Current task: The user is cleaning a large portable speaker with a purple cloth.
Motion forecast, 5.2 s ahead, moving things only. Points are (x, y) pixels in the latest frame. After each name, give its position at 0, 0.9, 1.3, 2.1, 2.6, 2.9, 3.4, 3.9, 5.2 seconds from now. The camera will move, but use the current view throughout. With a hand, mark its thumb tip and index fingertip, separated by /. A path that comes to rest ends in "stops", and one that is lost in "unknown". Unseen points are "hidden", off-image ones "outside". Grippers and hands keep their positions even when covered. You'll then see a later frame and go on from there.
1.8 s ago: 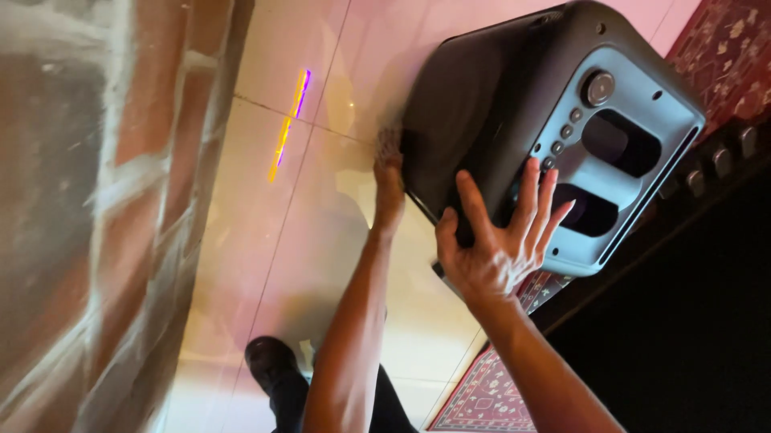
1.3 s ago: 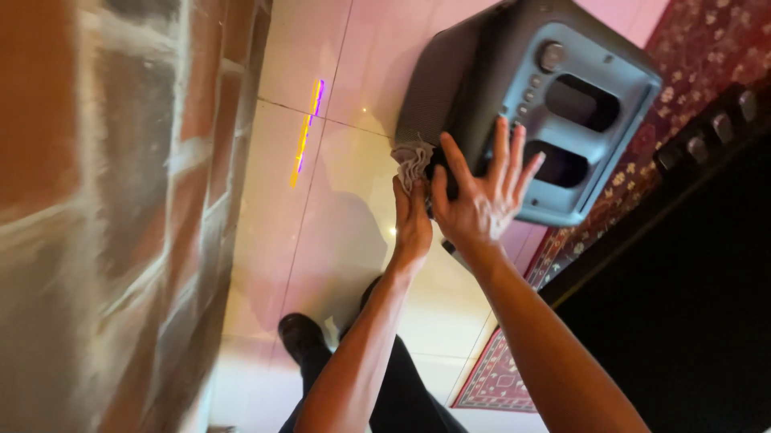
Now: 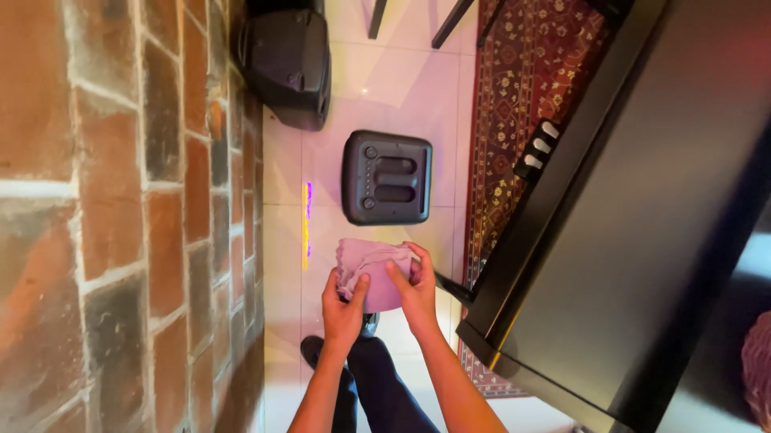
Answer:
purple cloth: (375, 272) (378, 221) (422, 216) (547, 340) (565, 338) (599, 351) (584, 335) stops
left hand: (365, 275)/(356, 265) (363, 205)/(361, 204) (415, 192)/(415, 186) (586, 339)/(582, 314) (595, 360)/(598, 301) (564, 308)/(572, 255) (430, 209)/(421, 179) (397, 171)/(392, 164) (394, 165)/(383, 167)
right hand: (389, 266)/(404, 242) (401, 220)/(428, 196) (463, 221)/(500, 200) (608, 383)/(635, 389) (613, 383)/(649, 396) (613, 359)/(662, 367) (467, 235)/(497, 227) (403, 204)/(409, 206) (389, 167)/(379, 179)

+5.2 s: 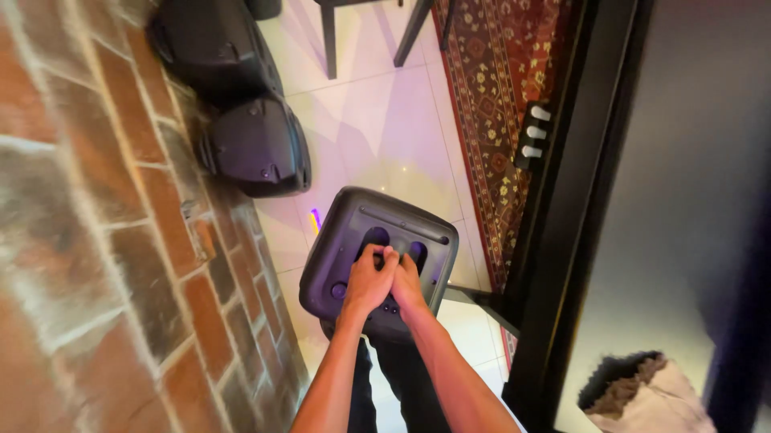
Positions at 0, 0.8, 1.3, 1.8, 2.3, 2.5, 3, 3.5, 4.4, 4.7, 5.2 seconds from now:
square portable speaker with top buttons and handle: (379, 263) (366, 349) (387, 431) outside outside outside outside outside outside outside outside
left hand: (394, 252)/(384, 250) (353, 370)/(352, 367) outside outside outside outside outside outside outside outside outside
right hand: (389, 249)/(383, 258) (348, 369)/(368, 349) outside outside outside outside outside outside outside outside outside

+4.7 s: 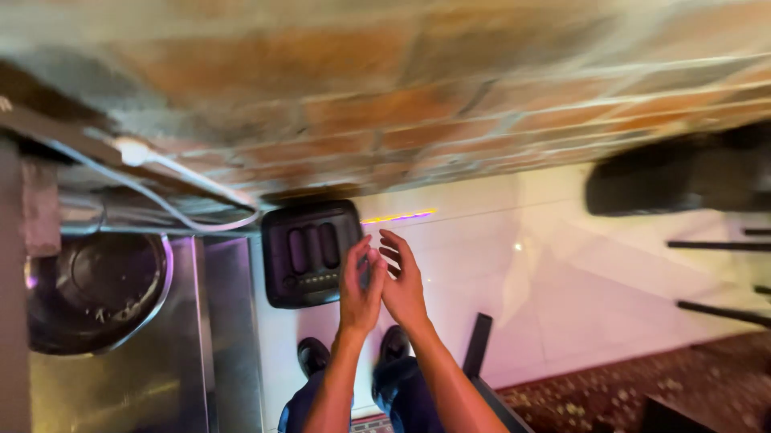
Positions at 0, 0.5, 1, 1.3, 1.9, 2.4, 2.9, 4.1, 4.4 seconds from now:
left hand: (381, 261)/(370, 238) (620, 398)/(589, 322) outside outside outside outside outside outside outside
right hand: (371, 256)/(381, 232) (582, 364)/(583, 308) outside outside outside outside outside outside outside

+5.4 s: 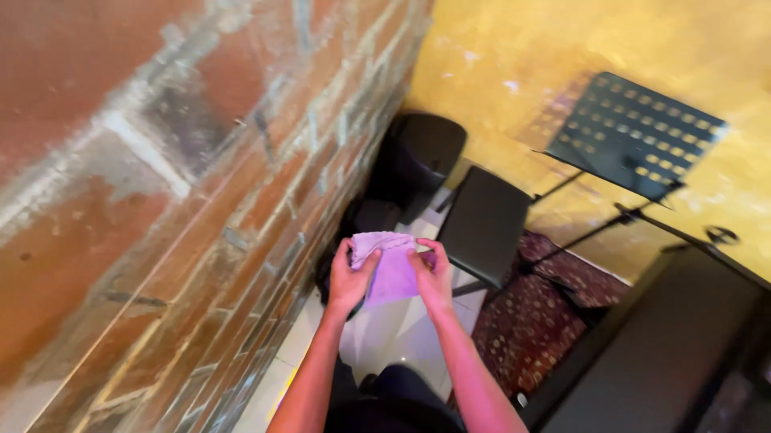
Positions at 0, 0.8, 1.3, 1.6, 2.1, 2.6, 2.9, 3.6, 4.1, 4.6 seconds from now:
purple cloth: (387, 263) (385, 263) (379, 310) (380, 300) (361, 274) (349, 275) (347, 275) (345, 296) (342, 367) (340, 387)
small black angular speaker: (335, 274) (335, 274) (335, 274) (335, 274) (335, 274) (335, 274) (342, 282) (340, 300) (339, 370) (338, 388)
left hand: (378, 252)/(363, 249) (383, 272)/(357, 269) (379, 320)/(349, 329) (383, 313)/(352, 322) (359, 282)/(339, 287) (346, 283)/(331, 285) (346, 281)/(322, 288) (346, 303)/(321, 324) (350, 371)/(340, 405) (348, 388)/(348, 425)
right hand: (410, 253)/(415, 243) (397, 252)/(387, 233) (388, 292)/(372, 273) (387, 282)/(371, 265) (373, 264)/(359, 249) (357, 268)/(349, 257) (356, 268)/(349, 253) (350, 287)/(336, 272) (339, 355)/(315, 352) (333, 379)/(310, 380)

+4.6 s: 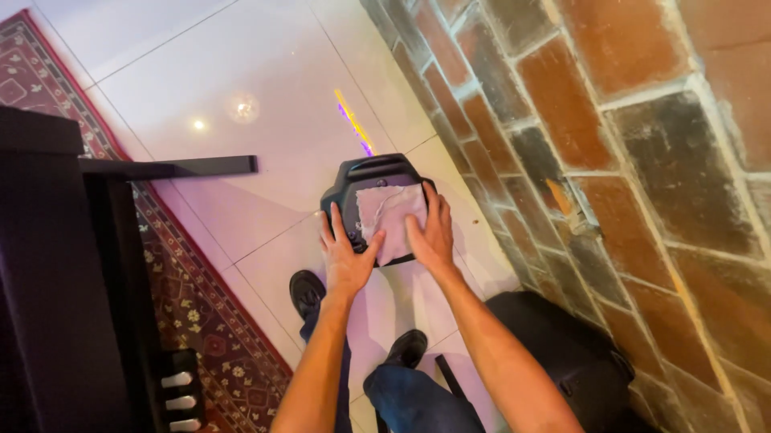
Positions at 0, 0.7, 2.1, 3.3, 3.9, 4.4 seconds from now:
purple cloth: (392, 221) (397, 224) (388, 184) (431, 223) (421, 169) (406, 170)
small black angular speaker: (378, 210) (375, 207) (363, 202) (394, 214) (420, 173) (405, 141)
left hand: (384, 235)/(330, 204) (387, 236)/(333, 206) (374, 214)/(360, 183) (399, 222)/(395, 192) (421, 204)/(399, 173) (420, 211)/(398, 181)
right hand: (410, 216)/(429, 183) (408, 217)/(433, 185) (391, 189)/(395, 166) (438, 232)/(448, 211) (423, 183)/(426, 164) (412, 168)/(404, 175)

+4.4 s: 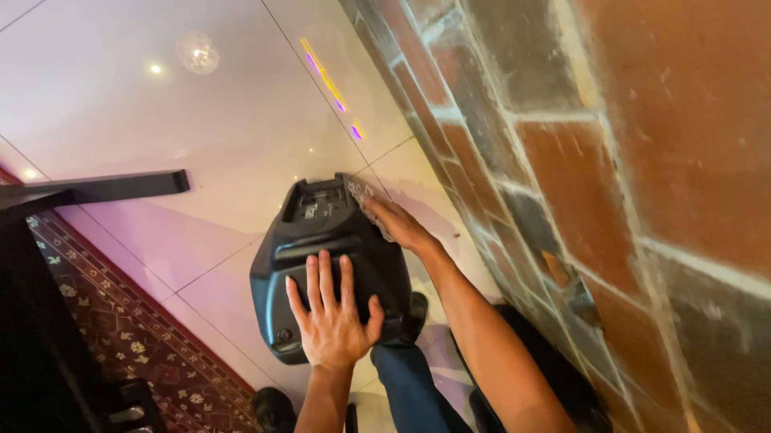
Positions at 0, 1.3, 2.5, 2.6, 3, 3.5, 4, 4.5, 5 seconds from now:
purple cloth: (365, 202) (405, 279) (383, 193) (387, 199) (403, 279) (391, 262) (304, 215) (301, 205) (303, 167)
small black angular speaker: (330, 269) (340, 292) (347, 275) (347, 278) (343, 295) (310, 291) (263, 291) (246, 274) (240, 250)
left hand: (373, 296)/(344, 257) (381, 301)/(371, 258) (405, 296)/(403, 260) (405, 297)/(402, 262) (400, 298)/(402, 269) (376, 264)/(363, 240) (293, 252)/(252, 231) (309, 274)/(281, 225) (304, 265)/(280, 220)
right hand: (371, 203)/(364, 204) (418, 286)/(404, 260) (385, 193)/(379, 193) (392, 201)/(382, 200) (420, 282)/(405, 262) (379, 272)/(409, 246) (293, 239)/(303, 211) (307, 217)/(308, 197) (304, 167)/(303, 171)

